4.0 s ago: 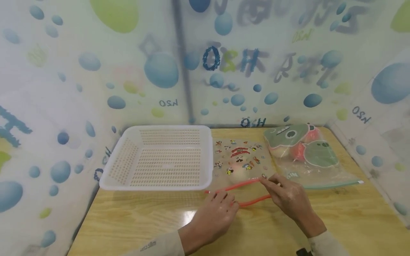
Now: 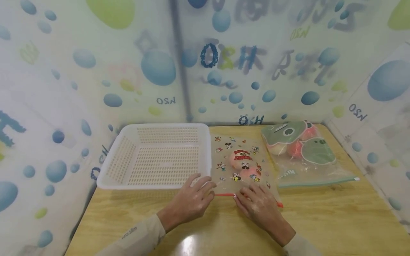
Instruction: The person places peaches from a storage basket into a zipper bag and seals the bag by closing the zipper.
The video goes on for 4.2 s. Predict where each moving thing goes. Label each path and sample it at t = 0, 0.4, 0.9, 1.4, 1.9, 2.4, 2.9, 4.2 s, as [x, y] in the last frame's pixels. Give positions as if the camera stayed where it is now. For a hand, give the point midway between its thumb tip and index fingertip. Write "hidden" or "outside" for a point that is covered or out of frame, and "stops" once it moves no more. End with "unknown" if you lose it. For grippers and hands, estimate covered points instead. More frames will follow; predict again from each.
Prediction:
left hand: [207, 195] [206, 195] [204, 195] [206, 194] [222, 198] [220, 200] [220, 201] [214, 202]
right hand: [233, 197] [235, 198] [240, 200] [244, 200] [242, 202] [245, 202] [247, 204] [261, 205]

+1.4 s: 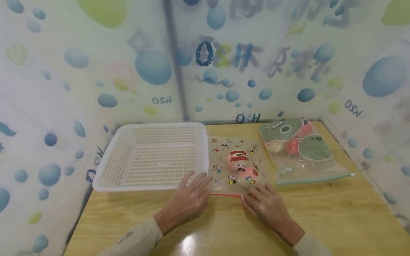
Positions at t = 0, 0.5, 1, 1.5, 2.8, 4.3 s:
left hand: [204, 194] [220, 197] [218, 199] [218, 201] [212, 201] [212, 210]
right hand: [242, 199] [240, 200] [243, 201] [245, 202] [259, 203] [275, 203]

